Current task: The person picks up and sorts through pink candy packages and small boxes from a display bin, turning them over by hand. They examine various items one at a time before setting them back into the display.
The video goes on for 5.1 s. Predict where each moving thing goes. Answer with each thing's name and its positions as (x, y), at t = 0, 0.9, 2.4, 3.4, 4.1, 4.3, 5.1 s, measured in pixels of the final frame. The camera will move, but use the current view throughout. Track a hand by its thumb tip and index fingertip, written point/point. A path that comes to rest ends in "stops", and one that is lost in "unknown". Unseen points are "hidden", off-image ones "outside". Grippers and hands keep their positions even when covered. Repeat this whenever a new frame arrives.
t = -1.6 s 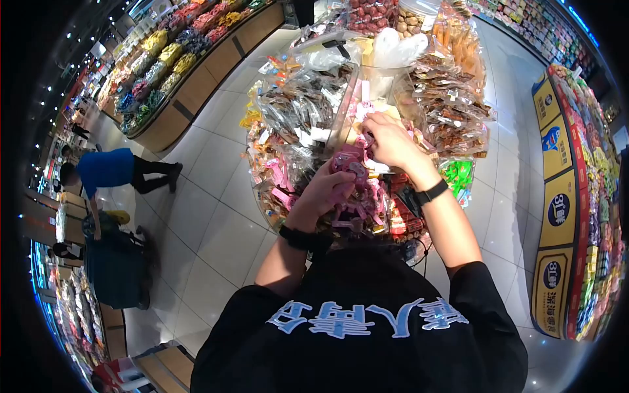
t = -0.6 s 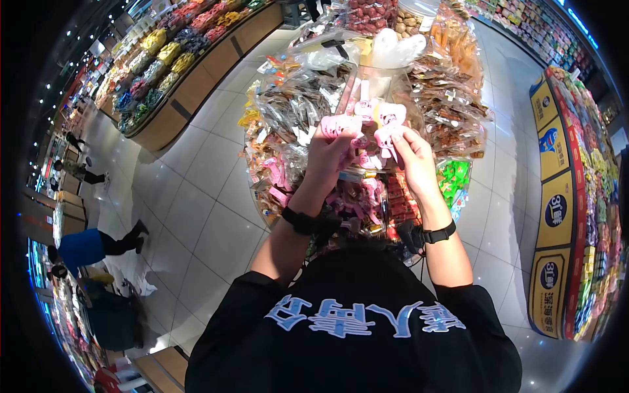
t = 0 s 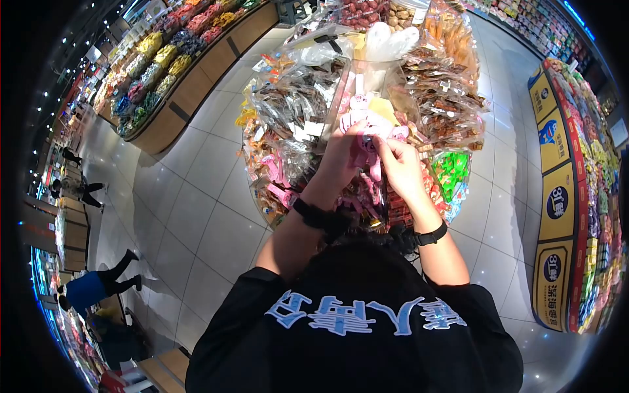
bunch of pink candy packages: (356, 124) (359, 128) (254, 159) (333, 137) hidden hidden hidden
pink pig-shaped candy package: (371, 140) (384, 131) hidden hidden hidden hidden hidden
pink pig-shaped candy package: hidden hidden (367, 113) (379, 124) (384, 121) (384, 121) (393, 120)
left hand: (360, 125)/(369, 126) (369, 141)/(369, 133) (257, 163)/(251, 155) (338, 147)/(319, 124) (362, 142)/(353, 118) (364, 140)/(359, 114) (368, 141)/(365, 134)
right hand: (377, 142)/(382, 159) (389, 137)/(388, 148) (362, 125)/(374, 120) (373, 129)/(381, 127) (377, 127)/(383, 127) (377, 128)/(383, 127) (385, 122)/(394, 120)

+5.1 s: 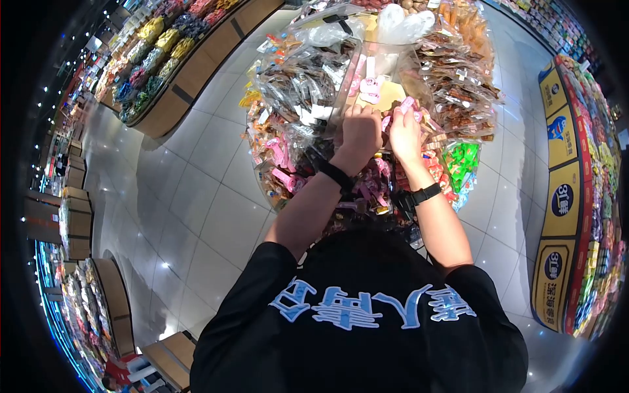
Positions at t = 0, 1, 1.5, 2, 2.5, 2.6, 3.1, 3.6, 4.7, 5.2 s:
pink pig-shaped candy package: (405, 106) (389, 113) (383, 104) (394, 105) (402, 107) (404, 108) (380, 120) hidden hidden hidden
pink pig-shaped candy package: hidden (375, 139) (376, 131) (373, 128) (375, 103) (372, 104) (371, 123) hidden hidden hidden
left hand: (378, 127)/(376, 119) (365, 118)/(381, 124) (370, 125)/(382, 122) (375, 122)/(381, 128) (373, 119)/(373, 106) (372, 116)/(363, 94) (361, 125)/(366, 114) (363, 135)/(363, 111) (383, 139)/(375, 117) (382, 138)/(371, 116)
right hand: (398, 108)/(406, 106) (384, 140)/(376, 124) (394, 127)/(402, 96) (391, 121)/(387, 111) (394, 120)/(389, 112) (395, 120)/(390, 114) (376, 133)/(369, 134) (396, 126)/(390, 115) (394, 121)/(395, 110) (400, 110)/(401, 105)

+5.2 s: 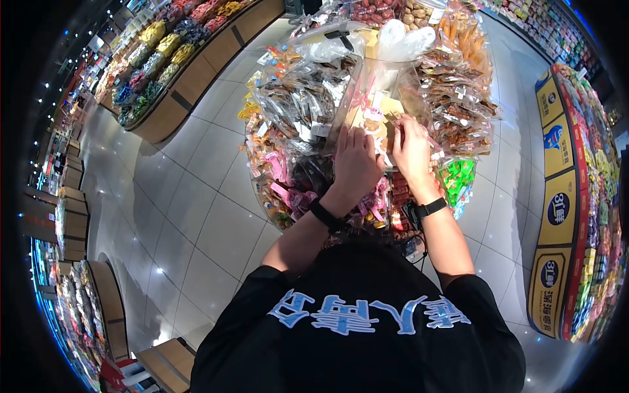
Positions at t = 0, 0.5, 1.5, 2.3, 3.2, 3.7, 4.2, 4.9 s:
small bunch of pink candy packages: hidden (405, 120) (451, 133) (429, 134) (432, 136) (425, 132) (423, 135) (388, 139)
pink pig-shaped candy package: hidden hidden hidden (406, 127) (406, 126) (402, 135) (392, 122) (375, 127)
left hand: (381, 156)/(370, 133) (393, 160)/(393, 143) (401, 146)/(399, 141) (395, 144)/(399, 124) (401, 156)/(408, 140) (403, 154)/(407, 156) (394, 140)/(401, 141) (382, 154)/(376, 149)
right hand: (398, 128)/(400, 123) (410, 124)/(412, 117) (463, 142)/(467, 137) (440, 142)/(446, 139) (439, 146)/(446, 146) (434, 145)/(437, 139) (423, 149)/(425, 142) (384, 151)/(382, 157)

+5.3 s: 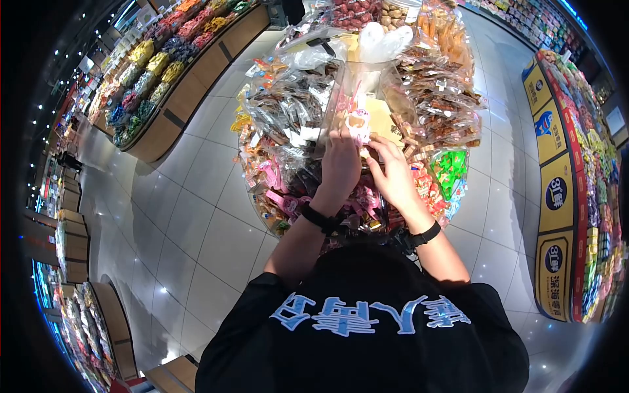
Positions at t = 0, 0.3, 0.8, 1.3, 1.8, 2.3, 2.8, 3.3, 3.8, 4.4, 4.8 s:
pink pig-shaped candy package: hidden hidden (358, 109) (356, 104) (358, 105) (371, 108) (373, 120) (373, 128) (339, 143) (343, 125) (358, 115)
pink pig-shaped candy package: hidden hidden hidden hidden hidden (375, 122) (380, 128) (388, 121) (364, 138) (360, 121) (386, 108)
left hand: (356, 148)/(345, 129) (361, 151)/(355, 134) (376, 145)/(377, 135) (370, 159)/(370, 143) (368, 162)/(369, 140) (365, 141)/(364, 133) (367, 131)/(373, 127) (358, 125)/(367, 121) (345, 141)/(345, 133) (339, 131)/(352, 119) (358, 121)/(368, 109)
right hand: (372, 158)/(373, 143) (363, 163)/(364, 144) (381, 159)/(373, 162) (353, 111)/(354, 99) (357, 106)/(357, 104) (378, 118)/(379, 102) (388, 125)/(387, 113) (388, 132)/(384, 120) (367, 142)/(370, 131) (364, 138)/(370, 142) (389, 125)/(390, 133)

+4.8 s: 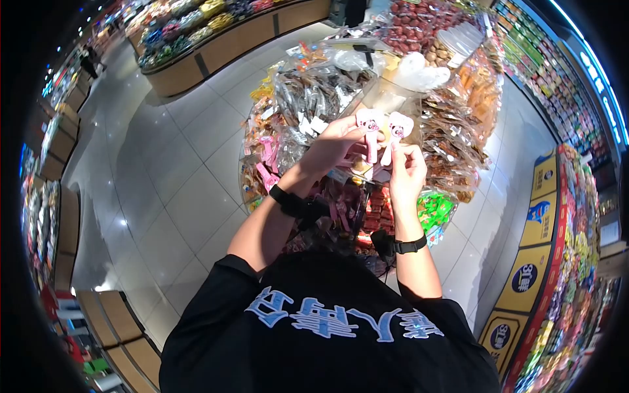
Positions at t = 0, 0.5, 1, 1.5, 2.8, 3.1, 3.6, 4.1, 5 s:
pink pig-shaped candy package: (371, 124) (360, 131) hidden hidden hidden hidden hidden hidden hidden
pink pig-shaped candy package: (398, 129) (363, 137) hidden hidden hidden hidden hidden hidden hidden
small bunch of pink candy packages: hidden hidden hidden hidden (403, 147) (386, 161) (391, 139) (407, 135) (399, 147)
left hand: (369, 128)/(381, 123) (352, 139)/(348, 124) (365, 159)/(369, 142) (380, 180)/(381, 170) (363, 149)/(366, 142) (373, 151)/(384, 169) (381, 145)/(379, 159) (381, 154)/(385, 160) (375, 155)/(374, 158)
right hand: (394, 145)/(392, 152) (357, 144)/(356, 146) (385, 175)/(390, 161) (401, 180)/(403, 179) (410, 158)/(406, 141) (393, 173)/(384, 155) (399, 131)/(407, 112) (393, 139)/(389, 134) (403, 147)/(400, 136)

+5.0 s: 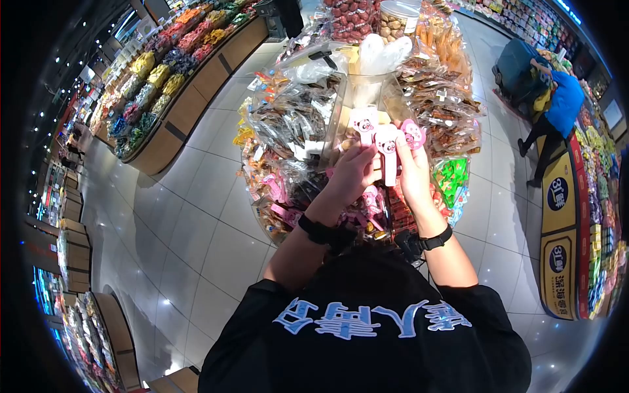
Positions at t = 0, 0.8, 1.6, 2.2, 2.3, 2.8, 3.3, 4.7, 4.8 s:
small bunch of pink candy packages: (399, 140) (389, 134) (376, 133) (376, 133) (376, 133) (376, 133) hidden hidden hidden
pink pig-shaped candy package: (365, 125) (344, 128) (362, 142) (358, 139) (358, 139) (358, 139) (360, 141) (361, 134) (363, 139)
small brown-and-white snack packet: hidden hidden (398, 142) (396, 151) (393, 157) (388, 167) (398, 164) hidden hidden
left hand: (378, 155)/(378, 157) (367, 140)/(360, 135) (369, 159)/(356, 138) (370, 163)/(367, 151) (381, 166)/(377, 150) (384, 170)/(387, 158) (359, 143)/(366, 141) (364, 146)/(364, 136) (366, 151)/(364, 145)
right hand: (401, 136)/(393, 125) (393, 148)/(403, 131) (403, 141)/(406, 136) (404, 156)/(405, 149) (401, 160)/(401, 149) (395, 172)/(398, 160) (406, 164)/(405, 156) (376, 170)/(376, 159) (377, 170)/(384, 150)

